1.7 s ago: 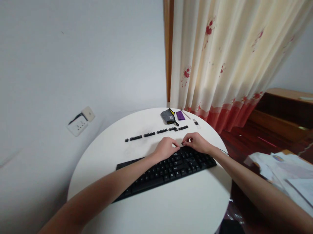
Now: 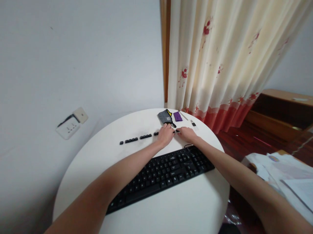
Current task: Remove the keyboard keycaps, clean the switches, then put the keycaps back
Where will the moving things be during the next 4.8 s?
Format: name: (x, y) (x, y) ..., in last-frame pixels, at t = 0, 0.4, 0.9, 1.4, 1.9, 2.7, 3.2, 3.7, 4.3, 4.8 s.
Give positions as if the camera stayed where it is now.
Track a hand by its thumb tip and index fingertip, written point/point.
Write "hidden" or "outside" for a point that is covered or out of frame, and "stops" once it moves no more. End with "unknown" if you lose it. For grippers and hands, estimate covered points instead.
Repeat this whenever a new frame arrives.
black keycap: (174, 132) (174, 133) (185, 150) (188, 155) hidden hidden hidden hidden hidden hidden
black keycap: (178, 131) (179, 137) (191, 148) (191, 151) hidden hidden hidden hidden hidden hidden
black keycap: (180, 130) (180, 130) (180, 130) (180, 130) (180, 130) (180, 129) (194, 146) (196, 150) hidden hidden
black keycaps: (183, 129) (183, 129) (183, 129) (183, 129) (183, 129) (183, 129) (194, 139) (197, 146) (197, 147) (201, 146)
left hand: (174, 133)/(174, 133) (174, 132)/(174, 134) (185, 150)/(186, 149) (188, 154)/(190, 155) (190, 152)/(187, 156) (180, 128)/(179, 128) (193, 146)/(193, 146) (194, 150)/(195, 152) (195, 151)/(195, 154) (199, 152)/(199, 151)
right hand: (178, 134)/(177, 132) (181, 138)/(179, 139) (191, 147)/(191, 149) (191, 151)/(191, 154) (193, 153)/(193, 157) (183, 130)/(180, 129) (195, 139)/(191, 140) (200, 149)/(196, 151) (200, 149)/(198, 153) (202, 146)/(200, 144)

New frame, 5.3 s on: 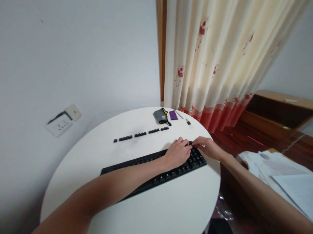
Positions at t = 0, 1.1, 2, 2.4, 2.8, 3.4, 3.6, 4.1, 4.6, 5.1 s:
black keycap: (115, 140) (115, 140) (115, 140) (115, 140) (116, 143) (104, 171) (106, 172) (105, 175) (107, 171) (107, 171)
black keycap: (121, 139) (121, 139) (121, 139) (121, 139) (120, 142) (114, 167) (114, 167) (115, 171) hidden hidden
left hand: (191, 150)/(192, 149) (193, 155)/(190, 155) (119, 130)/(122, 128) (114, 142)/(115, 138) (116, 144)/(119, 142) (103, 171)/(106, 171) (104, 171)/(107, 171) (99, 175)/(106, 176) (101, 164)/(111, 163) (124, 141)/(127, 140)
right hand: (195, 145)/(191, 147) (190, 157)/(192, 151) (172, 130)/(171, 134) (129, 139)/(129, 137) (119, 141)/(119, 143) (115, 167)/(113, 169) (115, 167)/(113, 170) (115, 170)/(114, 173) (114, 171)/(116, 173) (129, 139)/(129, 139)

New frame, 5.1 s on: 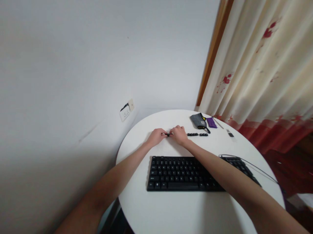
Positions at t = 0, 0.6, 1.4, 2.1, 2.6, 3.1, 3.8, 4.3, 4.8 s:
black keycap: (166, 135) (166, 147) (167, 158) hidden hidden hidden hidden hidden hidden
black keycap: (169, 135) (170, 146) (170, 157) hidden hidden hidden hidden hidden hidden
black keycap: (172, 135) (172, 135) (172, 135) (172, 135) (172, 139) (176, 157) hidden hidden hidden
black keycap: (176, 135) (176, 135) (176, 135) (177, 135) (175, 139) (180, 156) hidden hidden hidden
black keycap: (179, 135) (179, 135) (179, 135) (179, 135) (179, 135) (179, 135) (179, 135) (179, 133) (184, 147)
black keycap: (182, 135) (182, 135) (182, 135) (182, 135) (182, 135) (182, 135) (182, 135) (181, 134) (186, 144)
left hand: (166, 136)/(168, 135) (166, 147)/(167, 147) (166, 158)/(168, 161) (172, 136)/(173, 134) (172, 139)/(173, 140) (175, 156)/(176, 157) (176, 158)/(175, 159) (178, 135)/(180, 133) (183, 145)/(183, 146)
right hand: (171, 135)/(170, 135) (171, 146)/(170, 147) (172, 158)/(170, 160) (178, 136)/(177, 135) (176, 138)/(175, 140) (181, 155)/(180, 157) (181, 157)/(182, 161) (183, 135)/(182, 135) (187, 143)/(186, 144)

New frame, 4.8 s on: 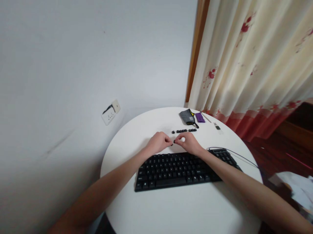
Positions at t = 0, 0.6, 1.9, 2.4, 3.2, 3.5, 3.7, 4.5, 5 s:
black keycap: (172, 144) (174, 154) hidden hidden hidden hidden hidden hidden hidden
black keycap: (175, 142) (177, 153) hidden hidden hidden hidden hidden hidden hidden
black keycap: (173, 132) (173, 132) (173, 132) (181, 152) (181, 154) (181, 154) (181, 154) hidden hidden
black keycap: (178, 131) (178, 131) (177, 132) (185, 149) (187, 152) (187, 153) (187, 153) hidden hidden
black keycap: (180, 131) (180, 131) (180, 131) (180, 131) (180, 131) (180, 131) (180, 131) (181, 130) (186, 142)
black keycap: (183, 131) (183, 131) (183, 131) (183, 131) (183, 131) (183, 131) (183, 131) (183, 130) (190, 138)
left hand: (171, 143)/(172, 144) (173, 153)/(174, 155) (172, 133)/(175, 135) (180, 152)/(182, 154) (181, 154)/(182, 156) (182, 155)/(182, 157) (181, 155)/(182, 158) (180, 131)/(182, 131) (185, 140)/(186, 142)
right hand: (175, 141)/(175, 142) (178, 153)/(177, 154) (177, 132)/(176, 134) (186, 149)/(185, 151) (188, 153)/(187, 155) (187, 153)/(187, 156) (187, 153)/(188, 157) (185, 129)/(183, 129) (190, 138)/(189, 139)

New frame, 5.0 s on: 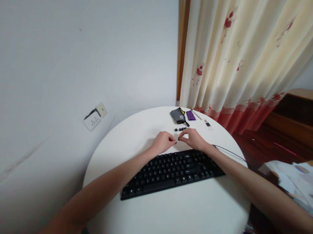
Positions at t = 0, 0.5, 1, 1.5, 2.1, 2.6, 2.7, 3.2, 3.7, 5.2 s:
black keycap: (176, 143) (181, 150) (180, 153) hidden hidden hidden hidden hidden hidden hidden
black keycap: (179, 138) (184, 151) (183, 152) hidden hidden hidden hidden hidden hidden hidden
black keycap: (176, 130) (176, 130) (176, 130) (176, 130) (179, 131) (187, 150) (187, 150) (187, 151) (188, 151) hidden
black keycap: (180, 129) (180, 129) (180, 129) (180, 129) (182, 130) (191, 148) (191, 149) (191, 150) (192, 150) hidden
left hand: (175, 141)/(176, 143) (179, 150)/(180, 152) (180, 152)/(181, 155) (178, 138)/(178, 139) (178, 132)/(180, 132) (187, 150)/(188, 151) (186, 150)/(189, 151) (186, 150)/(188, 153) (187, 152)/(189, 155) (187, 129)/(188, 129)
right hand: (179, 138)/(179, 139) (184, 150)/(183, 152) (184, 152)/(183, 153) (185, 139)/(184, 139) (183, 130)/(182, 131) (192, 149)/(191, 150) (192, 149)/(191, 150) (192, 150)/(192, 153) stops

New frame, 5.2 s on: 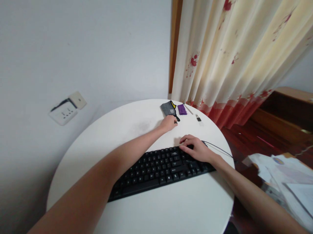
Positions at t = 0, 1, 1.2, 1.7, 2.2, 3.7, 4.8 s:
black keycap: (174, 122) (184, 144) (184, 143) (186, 145) (186, 146) hidden hidden
black keycap: (176, 122) (186, 143) (186, 142) (189, 142) (189, 144) hidden hidden
left hand: (177, 125)/(178, 124) (184, 144)/(184, 144) (184, 144)/(184, 144) (186, 145)/(187, 146) (185, 145)/(186, 146) (185, 147)/(186, 151) (106, 161)/(111, 148)
right hand: (181, 147)/(182, 151) (187, 144)/(184, 145) (187, 143)/(186, 144) (190, 142)/(188, 142) (188, 144)/(188, 146) (189, 148)/(189, 151) (195, 113)/(192, 113)

